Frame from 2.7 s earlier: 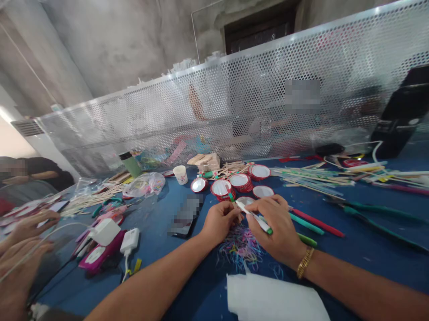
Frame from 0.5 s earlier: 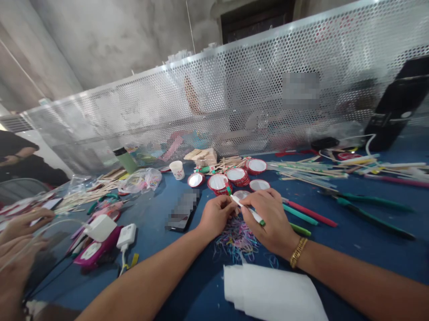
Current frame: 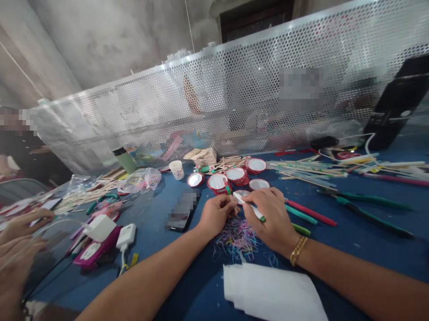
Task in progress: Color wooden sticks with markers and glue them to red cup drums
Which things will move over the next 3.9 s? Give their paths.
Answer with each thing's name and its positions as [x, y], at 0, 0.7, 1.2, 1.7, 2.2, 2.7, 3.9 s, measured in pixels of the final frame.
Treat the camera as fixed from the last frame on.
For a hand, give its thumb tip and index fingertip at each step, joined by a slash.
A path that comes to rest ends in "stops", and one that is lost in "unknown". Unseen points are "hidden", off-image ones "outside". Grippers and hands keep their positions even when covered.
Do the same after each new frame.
right hand: [245, 205]/[242, 205] [245, 205]/[242, 205] [245, 206]/[242, 206] [241, 203]/[241, 198] [248, 201]/[245, 192] [245, 208]/[243, 206] [246, 206]/[243, 204]

